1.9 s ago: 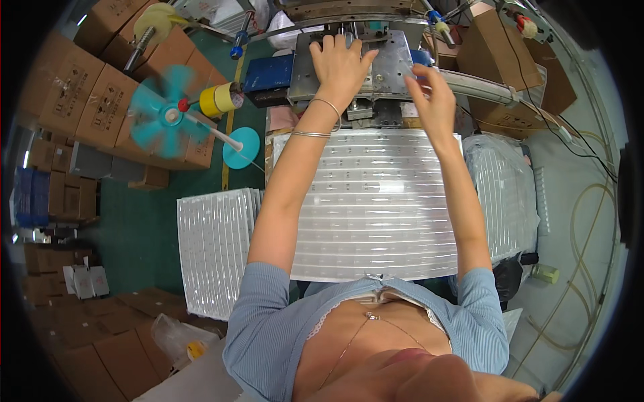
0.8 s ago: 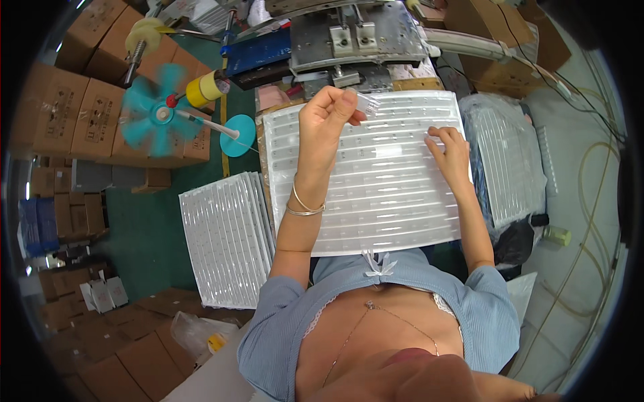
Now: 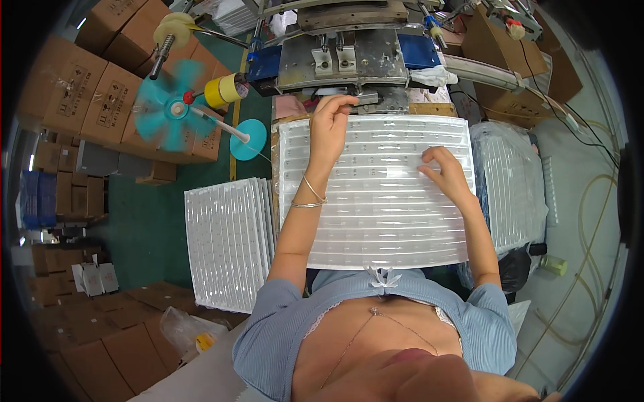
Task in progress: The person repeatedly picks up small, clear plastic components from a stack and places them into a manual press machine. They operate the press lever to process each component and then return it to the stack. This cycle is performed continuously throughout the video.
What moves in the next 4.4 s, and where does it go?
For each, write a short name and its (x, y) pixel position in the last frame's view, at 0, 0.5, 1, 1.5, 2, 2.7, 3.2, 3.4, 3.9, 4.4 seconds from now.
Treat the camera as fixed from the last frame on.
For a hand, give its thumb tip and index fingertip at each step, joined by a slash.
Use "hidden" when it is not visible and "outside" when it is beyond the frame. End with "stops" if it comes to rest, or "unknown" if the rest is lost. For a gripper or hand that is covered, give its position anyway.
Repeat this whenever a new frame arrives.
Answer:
small clear plastic tube: hidden hidden (376, 121) (407, 161) (429, 163) hidden hidden hidden hidden hidden
small clear plastic tube: (429, 165) (439, 68) (380, 30) hidden hidden hidden hidden (364, 36) (366, 93) (383, 130)
small clear plastic tube: hidden hidden hidden (439, 146) (454, 154) (453, 118) (418, 64) (392, 41) hidden hidden
left hand: (341, 113)/(351, 98) (394, 46)/(376, 33) (386, 132)/(379, 105) (395, 172)/(402, 168) (415, 178)/(428, 170) (406, 165)/(415, 148) (362, 40)/(353, 27) (367, 43)/(360, 30) (353, 85)/(360, 85) (384, 117)/(391, 115)
right hand: (423, 167)/(428, 160) (432, 71)/(431, 61) (372, 31)/(378, 25) (436, 151)/(437, 137) (449, 159)/(455, 153) (459, 124)/(456, 113) (409, 69)/(412, 58) (383, 44)/(387, 34) (392, 45)/(399, 29) (452, 178)/(454, 170)

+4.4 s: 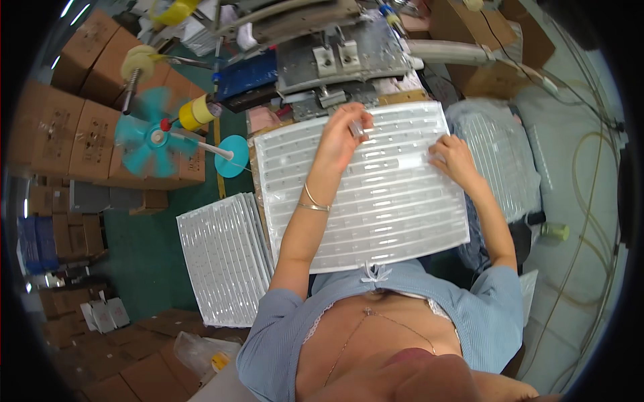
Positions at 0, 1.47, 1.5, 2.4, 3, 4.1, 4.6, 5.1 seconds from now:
small clear plastic tube: hidden (328, 92) (330, 93) (413, 152) hidden hidden hidden hidden
small clear plastic tube: (435, 156) (334, 27) (334, 28) hidden hidden (436, 147) hidden hidden
small clear plastic tube: hidden hidden hidden (445, 154) (407, 82) hidden hidden hidden
small clear plastic tube: hidden hidden hidden hidden hidden hidden (476, 137) (402, 121)
left hand: (354, 115)/(361, 111) (329, 97)/(324, 79) (332, 99)/(327, 80) (405, 165)/(412, 150) (320, 77)/(304, 65) (426, 160)/(430, 155) (447, 162)/(453, 155) (365, 133)/(367, 119)
right hand: (435, 164)/(436, 155) (331, 34)/(332, 24) (333, 35)/(334, 24) (446, 155)/(444, 150) (407, 89)/(406, 79) (451, 90)/(456, 81) (469, 134)/(471, 126) (396, 126)/(395, 118)

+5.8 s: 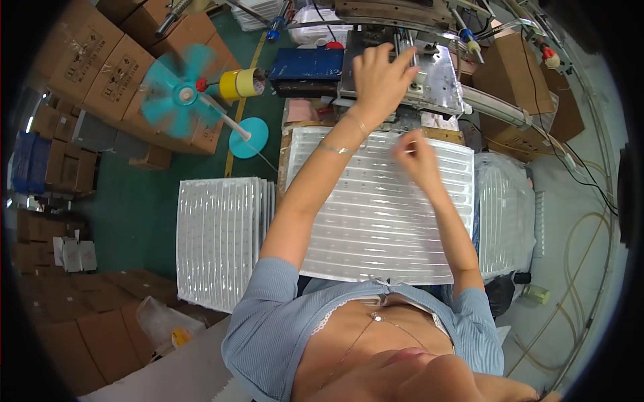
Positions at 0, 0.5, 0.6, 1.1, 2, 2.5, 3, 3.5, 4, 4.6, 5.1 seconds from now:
small clear plastic tube: (412, 57) (346, 87) (340, 105) (359, 152) (362, 195) (364, 200) (375, 200) (375, 210) (379, 215) (388, 203) hidden
small clear plastic tube: (406, 149) (406, 54) (409, 51) hidden hidden hidden hidden hidden hidden hidden hidden
left hand: (410, 70)/(408, 52) (353, 89)/(349, 78) (338, 110)/(336, 92) (356, 174)/(339, 136) (366, 229)/(339, 188) (364, 229)/(341, 189) (374, 220)/(362, 191) (372, 231)/(359, 197) (374, 236)/(362, 202) (385, 223)/(373, 178) (387, 171)/(385, 146)
right hand: (393, 150)/(400, 145) (408, 59)/(411, 55) (405, 54)/(411, 48) (383, 148)/(387, 137) (300, 214)/(297, 202) (323, 192)/(320, 174) (377, 206)/(375, 192) (401, 212)/(380, 210) (401, 219)/(386, 215) (408, 202)/(396, 211) (561, 123)/(552, 121)

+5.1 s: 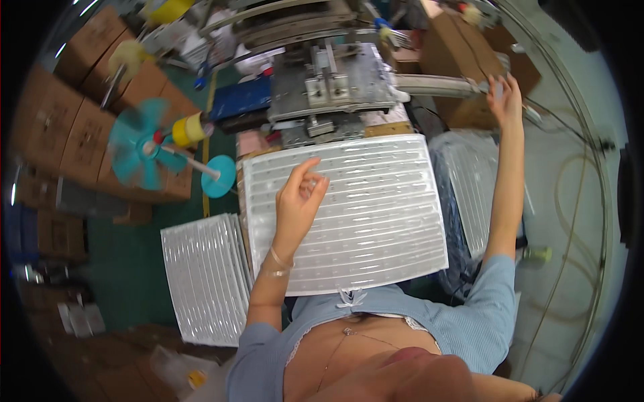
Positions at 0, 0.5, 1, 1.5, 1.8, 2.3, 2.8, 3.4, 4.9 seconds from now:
small clear plastic tube: hidden (331, 59) (269, 167) (267, 188) (297, 192) (343, 195) (352, 200) (382, 231) (408, 242)
small clear plastic tube: hidden (414, 117) (327, 64) hidden hidden hidden hidden hidden hidden
left hand: (329, 181)/(321, 158) (344, 69)/(335, 53) (278, 168)/(271, 158) (272, 192)/(271, 178) (296, 191)/(299, 178) (340, 192)/(342, 181) (350, 197)/(352, 187) (382, 221)/(385, 220) (398, 249)/(409, 239)
right hand: (510, 79)/(500, 80) (409, 122)/(411, 110) (323, 68)/(329, 62) (355, 112)/(379, 90) (418, 255)/(426, 251) (434, 291)/(437, 291) (455, 343)/(454, 345) (454, 341)/(456, 346) (415, 306)/(417, 292)

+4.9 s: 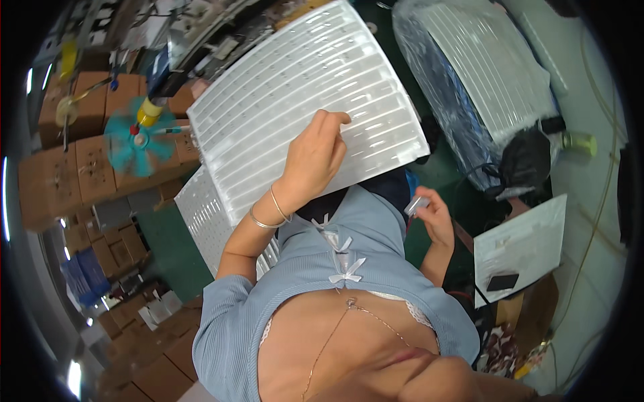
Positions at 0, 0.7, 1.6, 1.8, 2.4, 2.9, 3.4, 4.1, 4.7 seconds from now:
small clear plastic tube: hidden hidden (173, 43) (172, 114) (217, 148) hidden hidden hidden hidden
small clear plastic tube: (416, 206) (467, 132) outside outside hidden hidden hidden (181, 53) (237, 132)
small clear plastic tube: hidden hidden hidden hidden (248, 126) (263, 91) (277, 42) outside hidden
left hand: (335, 139)/(345, 123) (255, 139)/(259, 116) (181, 43)/(167, 37) (177, 112)/(168, 107) (222, 159)/(216, 144) (233, 149)/(233, 130) (218, 135)/(217, 126) (188, 54)/(177, 48) (243, 139)/(234, 129)
right hand: (415, 210)/(416, 191) (444, 125)/(461, 116) outside outside (253, 127)/(244, 123) (260, 99)/(262, 88) (277, 47)/(276, 38) (191, 3)/outside (259, 110)/(252, 99)

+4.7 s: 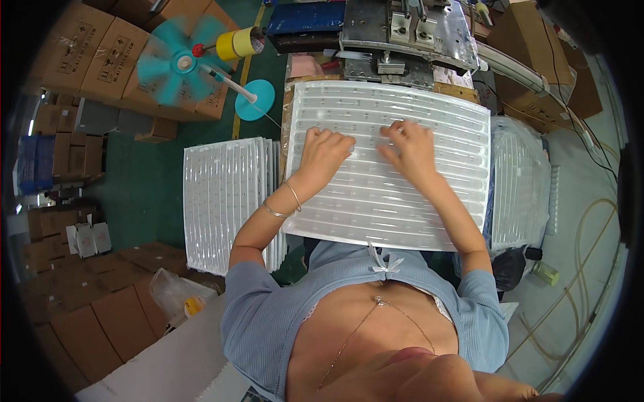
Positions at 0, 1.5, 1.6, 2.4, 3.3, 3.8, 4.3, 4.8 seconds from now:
small clear plastic tube: hidden (400, 5) (393, 14) (339, 101) hidden hidden hidden hidden
small clear plastic tube: (386, 141) (430, 17) (424, 15) hidden hidden (397, 3) (368, 127) (375, 146)
small clear plastic tube: hidden hidden hidden (392, 156) (440, 90) (436, 20) hidden hidden
left hand: (348, 155)/(349, 143) (404, 14)/(400, 1) (400, 18)/(397, 5) (340, 100)/(344, 94) (365, 72)/(362, 57) (404, 19)/(398, 5) (371, 135)/(369, 119) (363, 158)/(374, 146)
right hand: (384, 145)/(388, 132) (423, 19)/(431, 14) (418, 14)/(425, 8) (391, 163)/(392, 154) (445, 98)/(446, 91) (424, 15)/(432, 9) (431, 57)/(444, 40) (412, 155)/(416, 145)

